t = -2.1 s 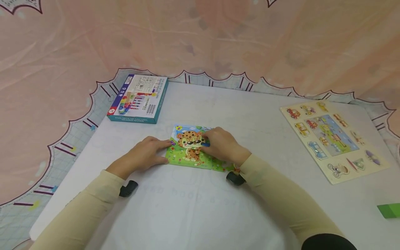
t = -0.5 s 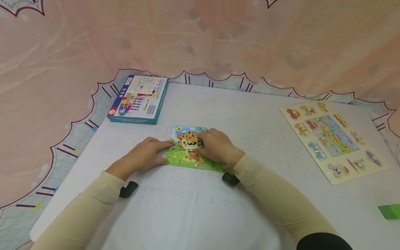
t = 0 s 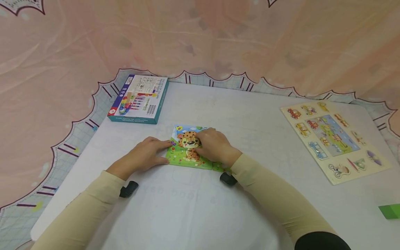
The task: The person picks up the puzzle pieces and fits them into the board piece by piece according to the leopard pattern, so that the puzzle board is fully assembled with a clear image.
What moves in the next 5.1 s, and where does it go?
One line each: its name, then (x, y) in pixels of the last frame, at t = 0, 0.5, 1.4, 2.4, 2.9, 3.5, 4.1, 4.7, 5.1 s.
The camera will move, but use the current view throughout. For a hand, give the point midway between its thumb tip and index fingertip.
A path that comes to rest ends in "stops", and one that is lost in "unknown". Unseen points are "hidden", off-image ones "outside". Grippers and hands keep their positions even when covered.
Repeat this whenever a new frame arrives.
right hand: (192, 148) (187, 144) (184, 144) (185, 145) (184, 144) (185, 143) (202, 139) (218, 144) (218, 145)

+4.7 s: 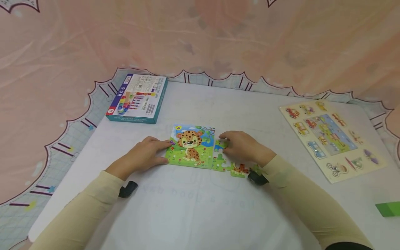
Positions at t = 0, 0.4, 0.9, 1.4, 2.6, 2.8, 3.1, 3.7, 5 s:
blue and green puzzle piece: (221, 145) (221, 146) (223, 143) (225, 141) (233, 140) (234, 141) (236, 145) (236, 146) (236, 136)
right hand: (217, 144) (217, 145) (220, 142) (219, 142) (224, 140) (225, 140) (233, 142) (235, 143) (236, 137)

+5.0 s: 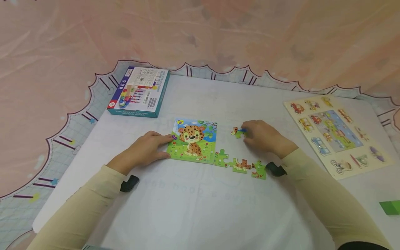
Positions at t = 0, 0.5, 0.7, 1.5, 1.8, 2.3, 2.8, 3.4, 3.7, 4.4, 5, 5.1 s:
blue and green puzzle piece: (239, 132) (238, 134) (238, 134) (225, 138) (220, 139) (211, 140) stops
right hand: (239, 133) (238, 135) (237, 135) (225, 138) (220, 139) (211, 141) (207, 140) (204, 140) (203, 140) (203, 140) (206, 139) (208, 138)

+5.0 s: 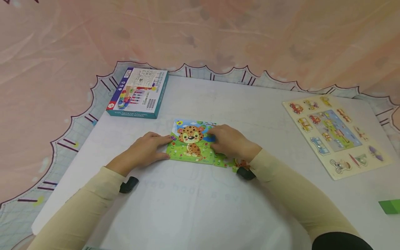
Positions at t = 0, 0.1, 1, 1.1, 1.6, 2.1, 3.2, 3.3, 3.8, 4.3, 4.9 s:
green grass corner puzzle piece: (220, 160) (220, 160) (220, 160) (220, 160) (219, 159) (218, 155) (216, 150) (209, 151) (191, 150) (183, 150) (179, 150)
right hand: (205, 139) (207, 139) (218, 156) (218, 157) (217, 157) (216, 155) (218, 150) (213, 149) (193, 150) (186, 150) (180, 149)

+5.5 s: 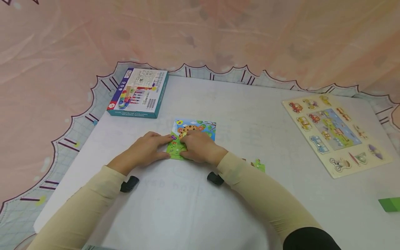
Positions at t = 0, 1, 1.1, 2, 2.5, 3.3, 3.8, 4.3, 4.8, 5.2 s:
right hand: (176, 148) (175, 148) (175, 148) (175, 147) (174, 147) (180, 146) (206, 147) (226, 156) (235, 160) (235, 158)

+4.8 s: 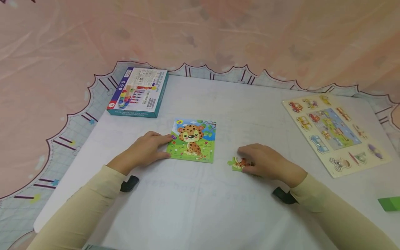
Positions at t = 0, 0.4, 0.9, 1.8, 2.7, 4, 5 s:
leopard body puzzle piece: (239, 164) (237, 159) (236, 154) (231, 154) (210, 152) (194, 150) (190, 149)
right hand: (236, 160) (236, 158) (235, 154) (230, 153) (209, 153) (195, 153) (189, 152)

